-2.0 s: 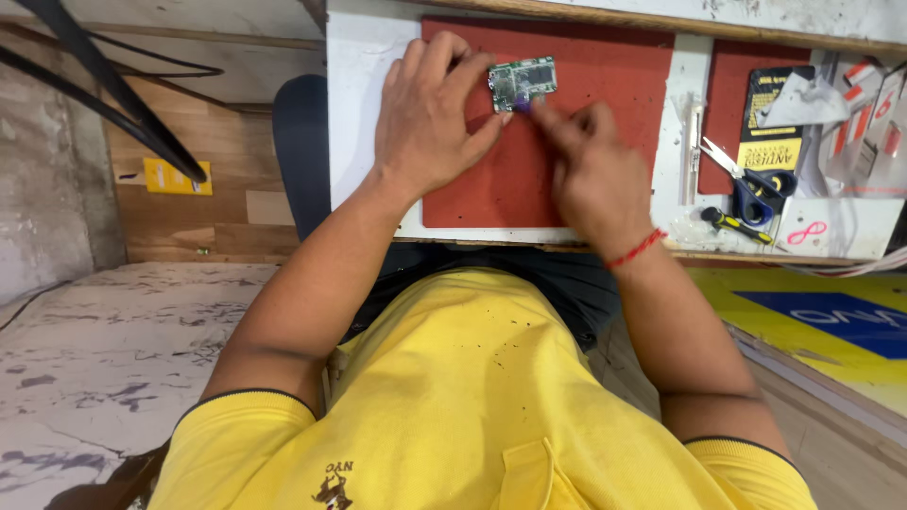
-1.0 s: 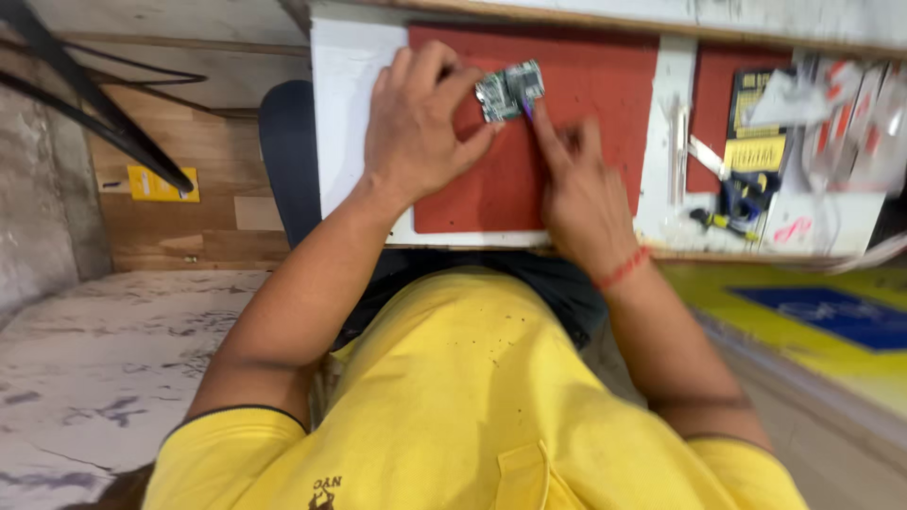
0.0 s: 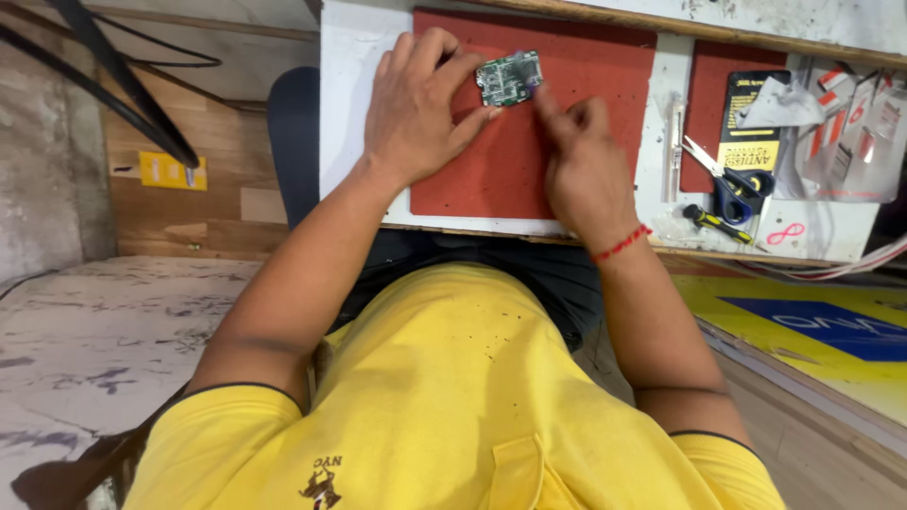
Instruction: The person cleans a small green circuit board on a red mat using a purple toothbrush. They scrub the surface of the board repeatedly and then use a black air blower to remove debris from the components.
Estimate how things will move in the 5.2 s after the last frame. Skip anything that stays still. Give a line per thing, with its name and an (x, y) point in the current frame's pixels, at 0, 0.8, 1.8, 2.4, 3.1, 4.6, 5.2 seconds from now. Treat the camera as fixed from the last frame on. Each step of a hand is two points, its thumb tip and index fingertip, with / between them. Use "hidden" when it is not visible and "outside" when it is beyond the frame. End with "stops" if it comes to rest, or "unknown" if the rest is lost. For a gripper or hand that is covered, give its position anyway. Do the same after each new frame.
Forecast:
purple toothbrush: (540, 93) (526, 110) (555, 96) (537, 116) (546, 104) (511, 122) (535, 108)
right hand: (556, 141)/(534, 92) (552, 140)/(530, 96) (565, 138)/(551, 100) (574, 152)/(546, 104) (562, 153)/(547, 104) (563, 146)/(521, 106) (575, 130)/(542, 94)

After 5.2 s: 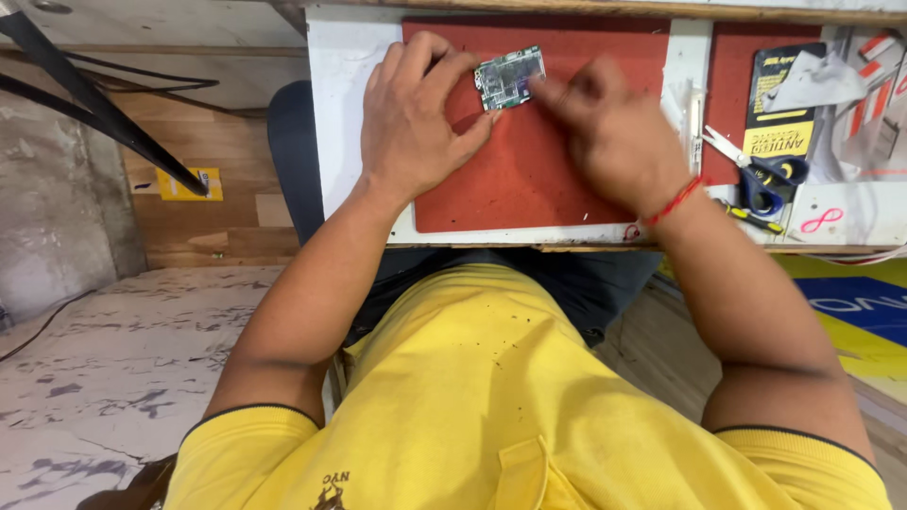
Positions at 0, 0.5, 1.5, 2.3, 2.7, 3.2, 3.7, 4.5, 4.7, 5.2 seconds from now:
small green circuit board: (510, 78) (513, 76) (515, 72) (515, 63) (511, 56) (513, 39) (506, 68) (491, 72) (493, 73) (486, 86)
purple toothbrush: (534, 91) (528, 106) (554, 80) (546, 88) (531, 115) (482, 125) (461, 143) (458, 126) (476, 97) (468, 128)
left hand: (495, 117)/(476, 65) (490, 116)/(475, 64) (496, 114)/(477, 59) (499, 105)/(481, 55) (493, 94)/(474, 55) (487, 108)/(481, 151) (448, 176)/(456, 142) (443, 154)/(454, 123) (447, 150)/(458, 112) (460, 157)/(460, 130)
right hand: (580, 109)/(540, 75) (586, 117)/(540, 84) (588, 122)/(548, 87) (595, 132)/(559, 79) (535, 136)/(532, 86) (536, 112)/(541, 42) (540, 94)/(531, 53) (527, 87)/(524, 52) (525, 95)/(524, 64) (526, 96)/(522, 63)

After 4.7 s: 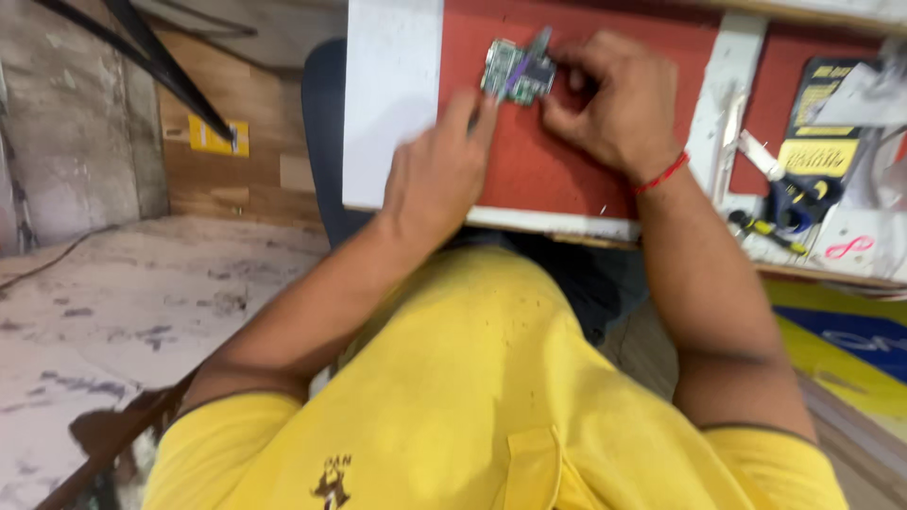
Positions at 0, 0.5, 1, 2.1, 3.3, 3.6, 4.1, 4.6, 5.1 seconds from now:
purple toothbrush: (497, 98) (486, 129) (483, 156) (462, 114) (461, 121) (451, 107) (459, 114) (459, 129) (434, 98)
left hand: (462, 150)/(478, 111) (475, 157)/(477, 130) (466, 180)/(471, 146) (456, 151)/(453, 137) (441, 144)/(449, 121) (445, 138)/(452, 118) (446, 148)/(455, 125) (438, 152)/(446, 120) (432, 138)/(436, 112)

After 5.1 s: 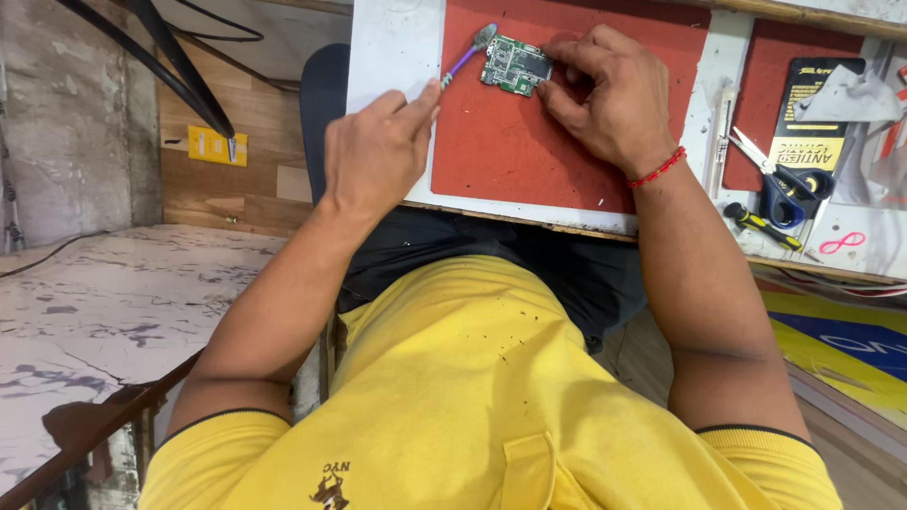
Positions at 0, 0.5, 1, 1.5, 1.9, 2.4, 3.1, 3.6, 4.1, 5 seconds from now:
purple toothbrush: (445, 81) (459, 87) (466, 97) (480, 99) (481, 96) (501, 99) (492, 101) (465, 82) (465, 81) (448, 71)
left hand: (440, 121)/(446, 95) (448, 131)/(457, 99) (454, 128)/(461, 101) (459, 134)/(471, 104) (452, 149)/(472, 107) (470, 165)/(482, 116) (454, 149)/(470, 93) (443, 135)/(464, 93) (443, 135)/(462, 96) (427, 123)/(448, 87)

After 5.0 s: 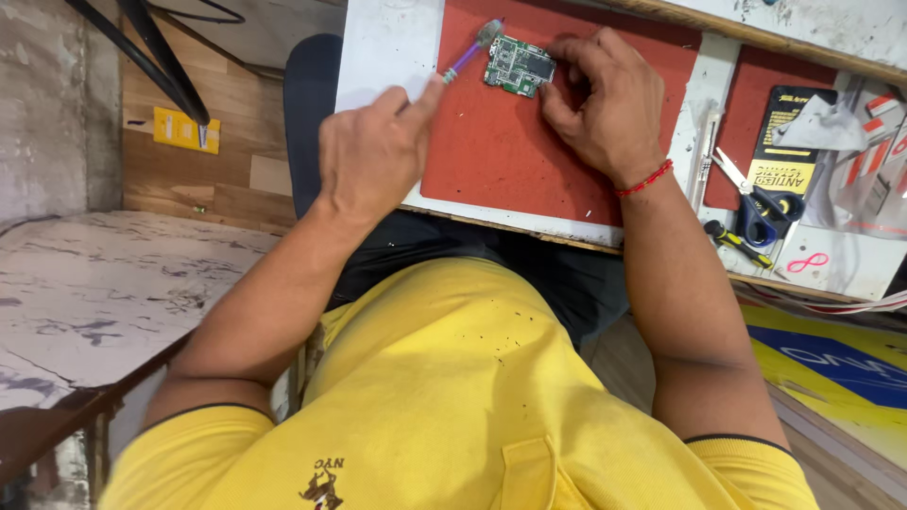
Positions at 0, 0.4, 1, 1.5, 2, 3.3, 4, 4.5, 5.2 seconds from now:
small green circuit board: (520, 67) (524, 65) (526, 72) (527, 64) (525, 63) (528, 53) (531, 51) (526, 72) (535, 73)
purple toothbrush: (448, 76) (465, 115) (460, 89) (477, 103) (485, 126) (475, 85) (648, 82) (556, 76) (558, 74)
left hand: (423, 127)/(447, 92) (430, 142)/(454, 105) (428, 139)/(453, 97) (437, 137)/(463, 103) (439, 144)/(466, 106) (446, 124)/(467, 86) (522, 138)/(517, 124) (505, 104)/(509, 12) (509, 99)/(510, 6)
right hand: (550, 91)/(552, 56) (557, 86)/(560, 51) (557, 89)/(555, 52) (557, 89)/(558, 53) (565, 88)/(563, 50) (557, 78)/(566, 42) (635, 105)/(654, 59) (587, 113)/(561, 72) (591, 110)/(548, 76)

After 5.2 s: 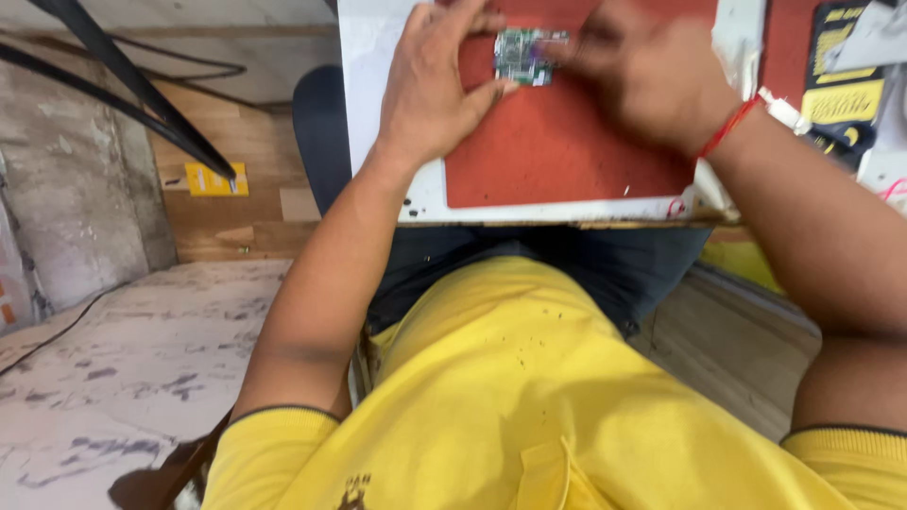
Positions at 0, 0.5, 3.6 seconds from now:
purple toothbrush: (553, 51) (539, 61) (574, 64)
left hand: (508, 89)/outside (507, 88)/(487, 16) (528, 94)/(501, 35)
right hand: (595, 79)/(543, 55) (598, 56)/(550, 37) (600, 116)/(563, 63)

